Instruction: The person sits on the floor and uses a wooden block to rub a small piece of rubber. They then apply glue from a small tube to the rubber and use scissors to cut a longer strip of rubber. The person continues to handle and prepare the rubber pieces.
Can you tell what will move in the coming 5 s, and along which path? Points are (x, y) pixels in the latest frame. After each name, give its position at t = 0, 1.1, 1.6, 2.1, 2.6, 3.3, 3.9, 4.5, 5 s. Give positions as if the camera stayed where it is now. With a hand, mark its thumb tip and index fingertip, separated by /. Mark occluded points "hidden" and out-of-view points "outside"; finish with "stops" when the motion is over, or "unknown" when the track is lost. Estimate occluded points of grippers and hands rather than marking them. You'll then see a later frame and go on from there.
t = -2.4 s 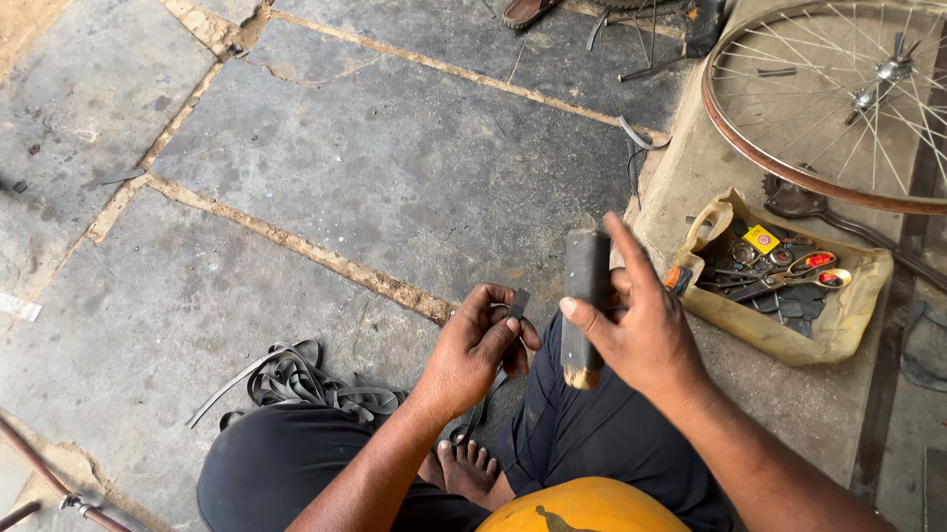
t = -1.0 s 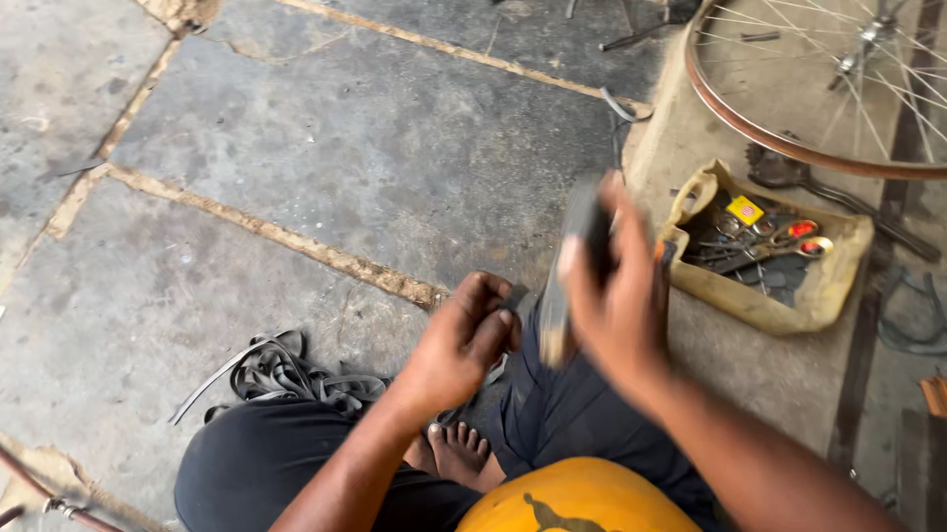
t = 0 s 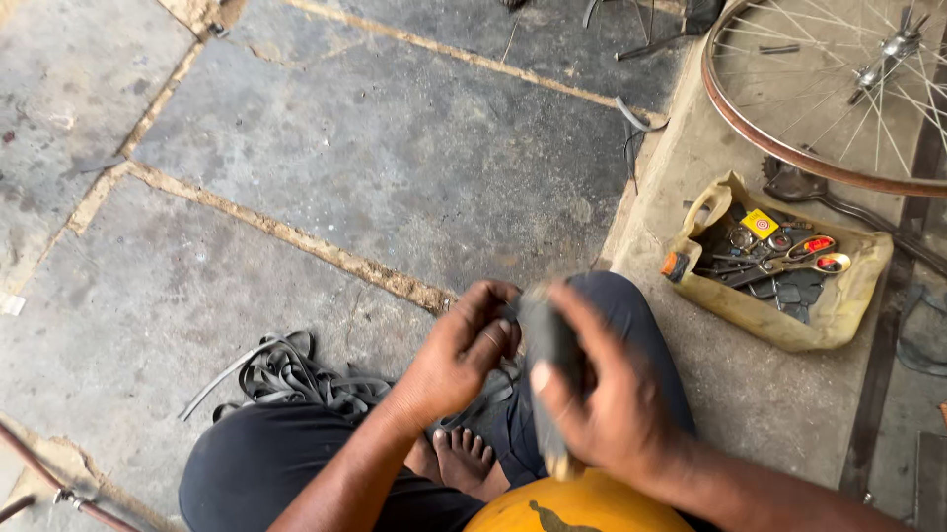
sandpaper-wrapped wooden block: (553, 377) (577, 247) (579, 254) (569, 328) (550, 389) (666, 320) (702, 354) stops
black rubber strip: (507, 313) (529, 321) (522, 308) (519, 304) (513, 318) (478, 285) (531, 322) (548, 316) (520, 344)
left hand: (507, 328)/(520, 307) (528, 336)/(536, 317) (516, 326)/(517, 315) (513, 322)/(525, 304) (512, 331)/(526, 313) (476, 300)/(481, 293) (522, 318)/(523, 278) (527, 329)/(532, 331) (515, 343)/(520, 359)
right hand: (540, 335)/(559, 266) (567, 221)/(608, 167) (573, 243)/(605, 189) (564, 307)/(589, 243) (548, 347)/(569, 273) (676, 344)/(682, 292) (587, 265)/(604, 240) (540, 319)/(549, 319) (771, 241)/(764, 220)

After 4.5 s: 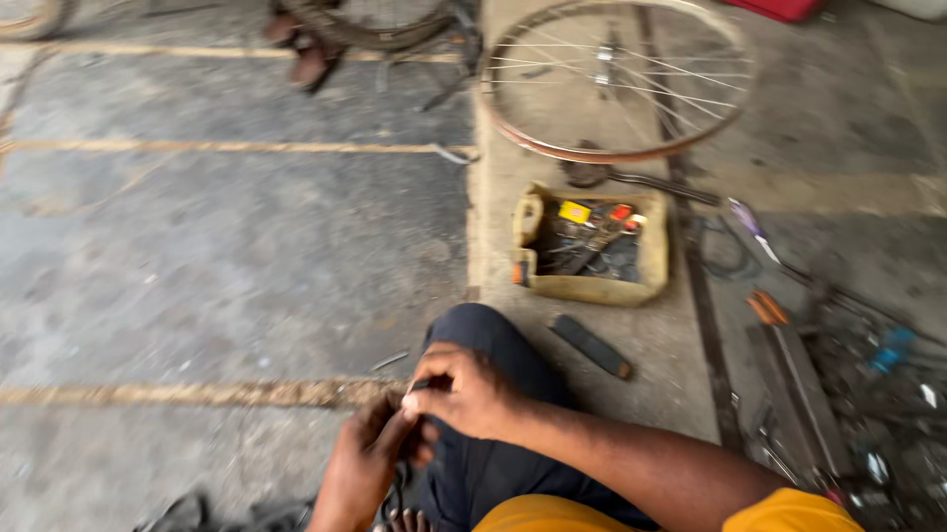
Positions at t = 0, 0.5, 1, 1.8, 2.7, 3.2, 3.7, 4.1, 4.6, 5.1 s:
black rubber strip: (423, 387) (421, 416) (428, 409) (422, 398) (411, 393) (412, 386) (406, 389) (386, 384) (419, 394) (397, 399)
red and yellow glue tube: (621, 214) (621, 214) (620, 218) (618, 223) (429, 420) (431, 410) (426, 415) (416, 396) (440, 413) (435, 361)
brass-handled scissors: (601, 241) (601, 241) (595, 242) (612, 273) stops
left hand: (410, 408)/(419, 405) (415, 418)/(427, 430) (417, 417)/(430, 429) (409, 409)/(425, 420) (411, 409)/(421, 410) (410, 398)/(419, 405) (407, 403)/(419, 401) (383, 398)/(395, 397) (415, 407)/(431, 414) (391, 410)/(407, 414)
right hand: (411, 398)/(421, 393) (591, 239)/(580, 224) (616, 229)/(612, 224) (630, 220)/(630, 209) (439, 391)/(426, 379) (438, 376)/(434, 360) (437, 392)/(424, 376) (561, 316)/(565, 310) (579, 339)/(584, 322) (440, 376)/(443, 355)

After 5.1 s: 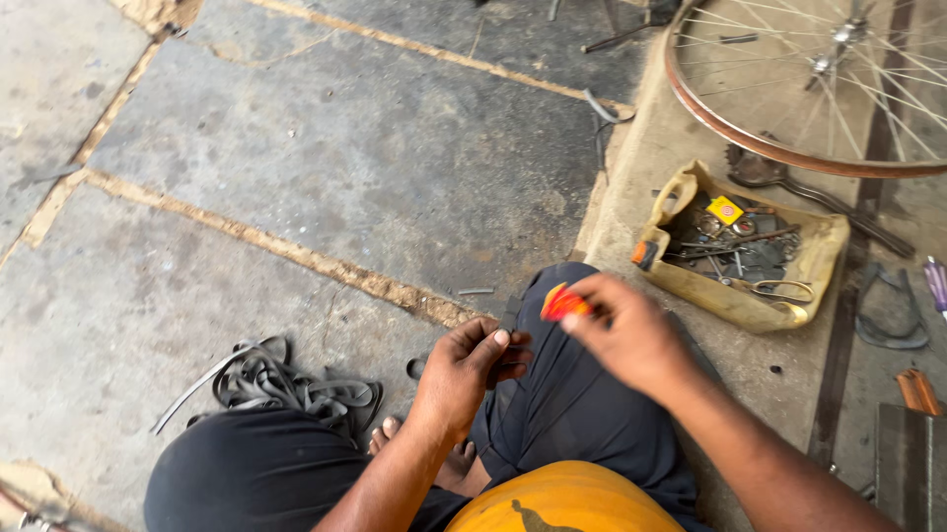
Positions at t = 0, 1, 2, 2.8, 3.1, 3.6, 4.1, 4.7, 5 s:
sandpaper-wrapped wooden block: (686, 354) (686, 354) (686, 354) (686, 354) (686, 354) (686, 354) (692, 331) (591, 372) (593, 370)
black rubber strip: (511, 325) (519, 327) (521, 328) (524, 325) (525, 324) (513, 326) (523, 331) (586, 356) (584, 354)
red and yellow glue tube: (564, 304) (536, 298) (535, 299) (544, 286) (549, 284) (763, 360) (769, 375) stops
left hand: (503, 332)/(514, 342) (510, 335)/(521, 325) (512, 336)/(525, 327) (515, 341)/(524, 316) (513, 340)/(524, 315) (505, 339)/(510, 339) (515, 343)/(514, 342) (575, 363)/(572, 357) (571, 362)/(564, 355)
right hand: (560, 320)/(565, 302) (535, 303)/(536, 296) (533, 302)/(546, 292) (543, 287)/(550, 287) (546, 285)/(558, 282) (771, 351)/(759, 344) (681, 347)/(701, 317) (601, 385)/(618, 338) (626, 373)/(609, 341)

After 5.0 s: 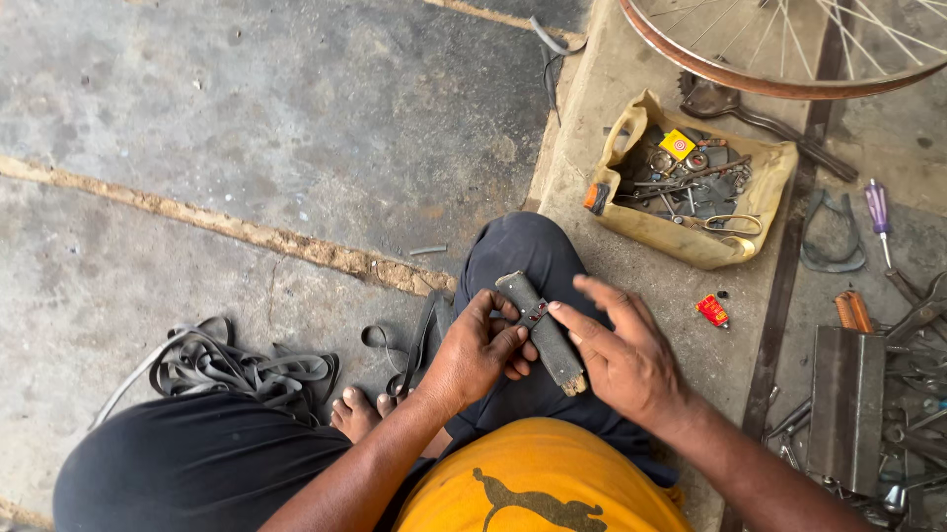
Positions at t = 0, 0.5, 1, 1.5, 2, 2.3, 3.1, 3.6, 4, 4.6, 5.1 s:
sandpaper-wrapped wooden block: (542, 334) (542, 334) (542, 334) (542, 334) (542, 334) (542, 334) (542, 334) (542, 334) (542, 334) (542, 334) (599, 306)
black rubber strip: (533, 318) (532, 321) (531, 322) (532, 324) (526, 329) (527, 330) (522, 328) (526, 324) (524, 326) (521, 330) (466, 274)
left hand: (520, 328)/(513, 321) (521, 330)/(516, 321) (520, 331)/(518, 325) (520, 332)/(516, 326) (514, 336)/(514, 323) (514, 338)/(516, 323) (515, 334)/(514, 327) (516, 335)/(516, 327) (516, 335)/(514, 328) (516, 334)/(516, 326) (455, 297)/(460, 289)
right hand: (574, 336)/(555, 306) (570, 331)/(535, 315) (570, 330)/(534, 315) (566, 330)/(532, 317) (574, 327)/(535, 316) (572, 324)/(537, 313) (569, 327)/(530, 319) (580, 322)/(541, 309) (568, 326)/(531, 317) (569, 329)/(528, 321) (612, 348)/(644, 279)

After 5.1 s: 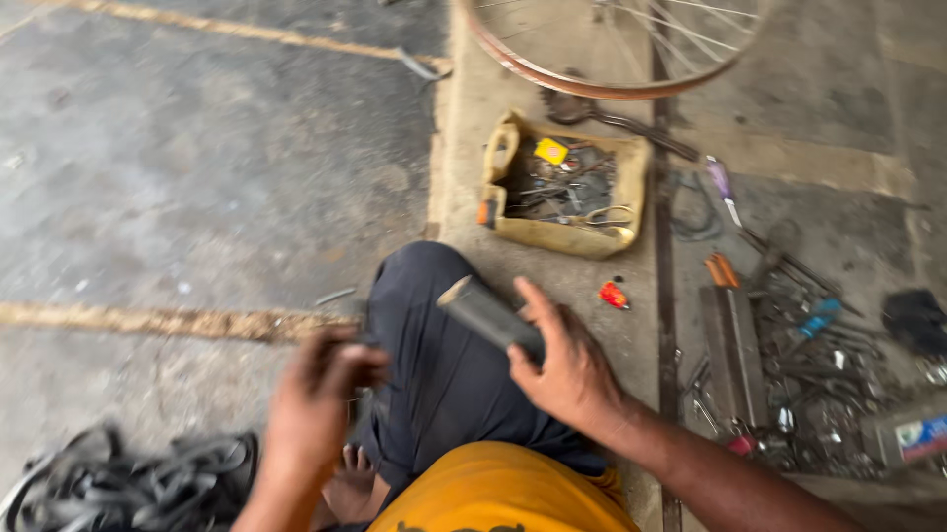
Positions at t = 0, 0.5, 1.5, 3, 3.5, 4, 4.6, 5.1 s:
black rubber strip: (360, 322) (256, 309) (154, 334) (157, 339) (127, 339) (211, 326) (163, 333) (153, 337)
left hand: (351, 349)/(357, 339) (266, 334)/(254, 320) (182, 358)/(165, 344) (174, 365)/(155, 348) (158, 360)/(150, 344) (212, 354)/(201, 339) (183, 360)/(170, 344) (177, 361)/(165, 342)
right hand: (519, 357)/(529, 286) (531, 311)/(529, 269) (293, 466)/(239, 385) (303, 444)/(254, 362) (309, 449)/(255, 386) (301, 410)/(284, 375) (290, 435)/(260, 398) (283, 428)/(253, 394)

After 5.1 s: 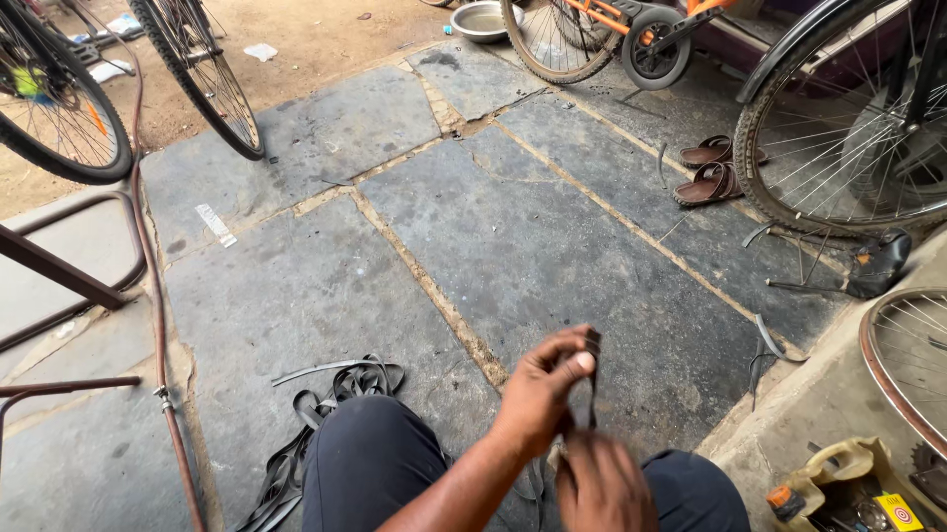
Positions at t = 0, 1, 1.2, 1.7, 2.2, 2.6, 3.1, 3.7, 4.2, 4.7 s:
black rubber strip: (592, 346) (591, 344) (592, 344) (593, 341) (593, 342) (595, 343) (594, 343) (594, 343) (593, 341) (577, 329)
left hand: (591, 365)/(590, 352) (588, 358)/(588, 352) (588, 359)/(588, 349) (588, 356)/(587, 348) (590, 355)/(590, 349) (589, 357)/(588, 349) (592, 357)/(589, 349) (589, 357)/(588, 349) (594, 359)/(592, 351) (576, 345)/(575, 332)
right hand: (565, 458)/(573, 420) (619, 439)/(632, 450) (611, 435)/(594, 427) (635, 428)/(631, 450) (618, 439)/(625, 460) (619, 432)/(603, 420) (629, 434)/(612, 432) (608, 436)/(618, 446) (556, 457)/(569, 396) (542, 474)/(558, 406)

